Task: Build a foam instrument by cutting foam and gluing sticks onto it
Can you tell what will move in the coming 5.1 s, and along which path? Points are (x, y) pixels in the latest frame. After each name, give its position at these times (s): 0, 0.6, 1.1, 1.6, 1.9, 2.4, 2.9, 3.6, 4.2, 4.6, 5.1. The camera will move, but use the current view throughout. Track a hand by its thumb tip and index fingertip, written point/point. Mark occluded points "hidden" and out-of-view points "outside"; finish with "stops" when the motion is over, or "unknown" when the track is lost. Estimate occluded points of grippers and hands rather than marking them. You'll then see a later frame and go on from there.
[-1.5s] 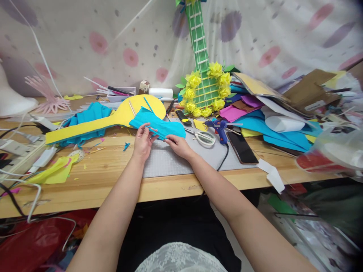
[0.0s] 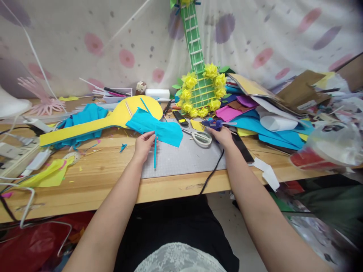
blue hot glue gun: (215, 125) (185, 126) (179, 127) (179, 127) (182, 123) (182, 123) (181, 124) (182, 122) (181, 124) (183, 126) (179, 127)
right hand: (208, 127)/(213, 129) (180, 130)/(184, 136) (174, 132)/(181, 138) (174, 131)/(180, 137) (176, 128)/(181, 134) (176, 128)/(182, 134) (175, 128)/(181, 133) (176, 127)/(181, 131) (175, 129)/(180, 132) (177, 131)/(184, 137) (174, 133)/(179, 136)

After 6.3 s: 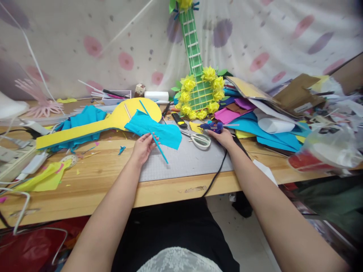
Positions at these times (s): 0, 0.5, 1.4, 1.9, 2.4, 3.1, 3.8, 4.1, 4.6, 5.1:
blue paper-wrapped stick: (159, 148) (163, 141) (160, 142) (160, 138) (160, 142) stops
left hand: (154, 134)/(153, 134) (155, 135)/(152, 135) (160, 140)/(157, 139) (140, 128)/(137, 136) (158, 136)/(147, 136) (147, 131)/(143, 134) (148, 131)/(144, 131) (154, 134)/(146, 132) (160, 139)/(149, 131) (155, 136)/(151, 130)
right hand: (208, 131)/(212, 131) (222, 112)/(230, 106) (170, 143)/(170, 147) (173, 141)/(172, 140) (170, 143)/(170, 142) (170, 142)/(170, 142) (171, 142)/(172, 143) (171, 143)/(170, 143) (170, 145)/(172, 146) (169, 145)/(172, 147)

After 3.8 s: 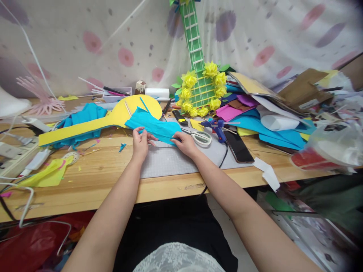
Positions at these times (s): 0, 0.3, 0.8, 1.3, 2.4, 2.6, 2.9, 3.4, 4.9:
left hand: (147, 128)/(144, 129) (153, 131)/(146, 129) (160, 137)/(149, 129) (155, 133)/(151, 127) (159, 135)/(148, 132) (159, 136)/(149, 132) (159, 138)/(150, 132) (160, 137)/(158, 134) (150, 126)/(149, 132)

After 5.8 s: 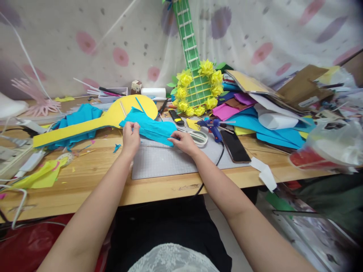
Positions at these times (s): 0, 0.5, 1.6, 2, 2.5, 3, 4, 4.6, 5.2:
blue paper-wrapped stick: (154, 134) (155, 135) (149, 136) (150, 136) (158, 119) (167, 113) (151, 126) (148, 133) (145, 132)
blue crepe paper strip: (149, 126) (149, 126) (149, 126) (149, 126) (149, 126) (150, 128) (140, 142) (122, 146) (122, 146)
left hand: (137, 123)/(138, 128) (154, 130)/(144, 128) (133, 122)/(125, 124) (126, 123)/(125, 125) (116, 123)/(114, 128) (131, 130)/(133, 123) (122, 151)/(129, 151) (126, 130)/(124, 134) (128, 135)/(128, 137)
right hand: (168, 139)/(170, 141) (168, 139)/(170, 142) (166, 142)/(166, 142) (167, 140)/(167, 140) (172, 135)/(174, 132) (176, 130)/(175, 131) (173, 136)/(172, 135) (171, 137)/(171, 135) (166, 126)/(166, 123)

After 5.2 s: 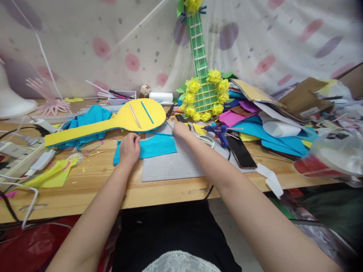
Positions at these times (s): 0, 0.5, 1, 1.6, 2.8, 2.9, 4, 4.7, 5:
thin wooden stick: (171, 127) (168, 134) (159, 140) (154, 139) (136, 131) (135, 132) hidden (112, 150) (112, 150)
thin wooden stick: (135, 116) (135, 116) (135, 116) (135, 116) (135, 116) (135, 116) (154, 148) (154, 154) (157, 154)
left hand: (139, 137)/(138, 139) (145, 132)/(144, 138) (161, 137)/(155, 135) (155, 133)/(152, 137) (129, 130)/(128, 131) (128, 130)/(128, 131) unknown
right hand: (174, 129)/(174, 127) (175, 139)/(172, 140) (166, 144)/(166, 145) (186, 140)/(187, 141) (146, 124)/(147, 123) (144, 124)/(145, 123) (175, 150)/(175, 150) (174, 151)/(173, 151) (176, 146)/(175, 148)

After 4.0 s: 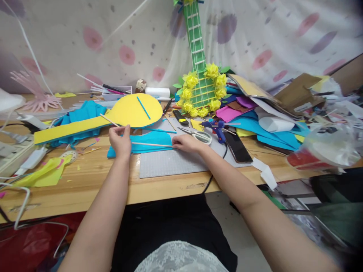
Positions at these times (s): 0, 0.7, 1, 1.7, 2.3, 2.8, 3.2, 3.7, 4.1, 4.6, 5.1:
thin wooden stick: (151, 144) (151, 150) (154, 150) (154, 150) (154, 150) (153, 150) (153, 150) (155, 149) (153, 149) (148, 130) (145, 134)
right hand: (173, 146)/(173, 146) (172, 147)/(171, 147) (174, 142)/(172, 144) (173, 147)/(172, 147) (172, 148)/(172, 148) (174, 147)/(173, 147) (172, 149)/(172, 147) (172, 147)/(173, 146) (172, 146)/(173, 146) (196, 128)/(196, 129) unknown

